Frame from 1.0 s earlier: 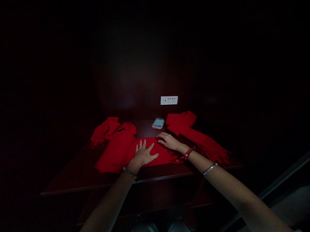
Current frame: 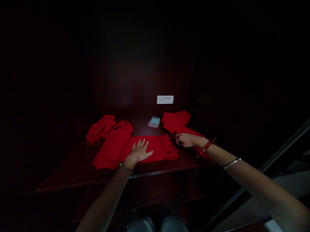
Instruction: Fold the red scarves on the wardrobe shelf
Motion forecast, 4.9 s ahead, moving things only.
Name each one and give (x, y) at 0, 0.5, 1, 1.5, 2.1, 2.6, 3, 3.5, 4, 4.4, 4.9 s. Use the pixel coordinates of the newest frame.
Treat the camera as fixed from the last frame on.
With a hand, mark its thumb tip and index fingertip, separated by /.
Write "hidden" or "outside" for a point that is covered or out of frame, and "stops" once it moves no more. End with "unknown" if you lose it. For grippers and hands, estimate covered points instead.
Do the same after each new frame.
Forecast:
right hand: (180, 143)/(177, 145) (153, 138)/(151, 138) (152, 138)/(150, 136) (151, 137)/(149, 133) (155, 138)/(152, 131) (159, 137)/(155, 129) (167, 141)/(165, 141) (164, 137)/(162, 139) (168, 144)/(164, 147) (170, 149)/(164, 151) (176, 149)/(170, 149)

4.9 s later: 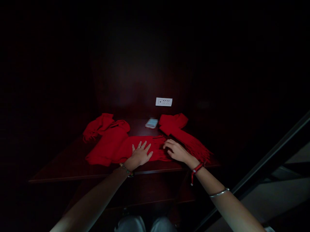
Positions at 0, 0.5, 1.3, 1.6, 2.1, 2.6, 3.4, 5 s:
red fringed scarf: (132, 149) (130, 149) (130, 149) (130, 149) (130, 149) (130, 150) (123, 148) (119, 150)
left hand: (153, 151)/(151, 145) (152, 152)/(150, 145) (151, 151)/(149, 144) (152, 152)/(148, 144) (145, 149)/(144, 143) (143, 140)/(143, 138) (113, 129)/(112, 124) (110, 148)/(109, 132)
right hand: (170, 150)/(164, 150) (175, 147)/(172, 149) (156, 150)/(153, 144) (156, 151)/(155, 144) (151, 148)/(151, 142) (156, 145)/(155, 140) (152, 148)/(151, 143) (142, 143)/(141, 137)

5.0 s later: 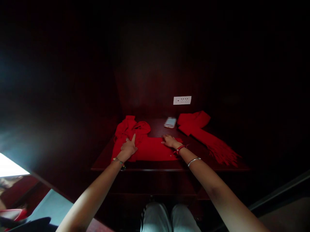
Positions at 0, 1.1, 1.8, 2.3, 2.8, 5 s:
red fringed scarf: (144, 149) (154, 147) (155, 143) (153, 143) (152, 145) (150, 147)
left hand: (137, 147)/(134, 134) (146, 142)/(149, 134) (146, 132)/(144, 133) (137, 137)/(134, 135) (126, 138)/(127, 137) unknown
right hand: (163, 142)/(162, 137) (206, 133)/(205, 132) (193, 135)/(189, 128) unknown

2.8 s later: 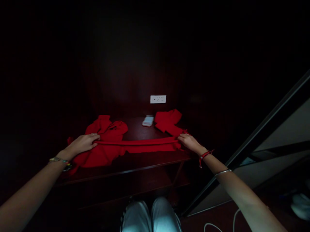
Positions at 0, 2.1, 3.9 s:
red fringed scarf: (128, 146) (125, 148) (126, 138)
right hand: (180, 140)/(177, 140) (176, 148)/(172, 146) unknown

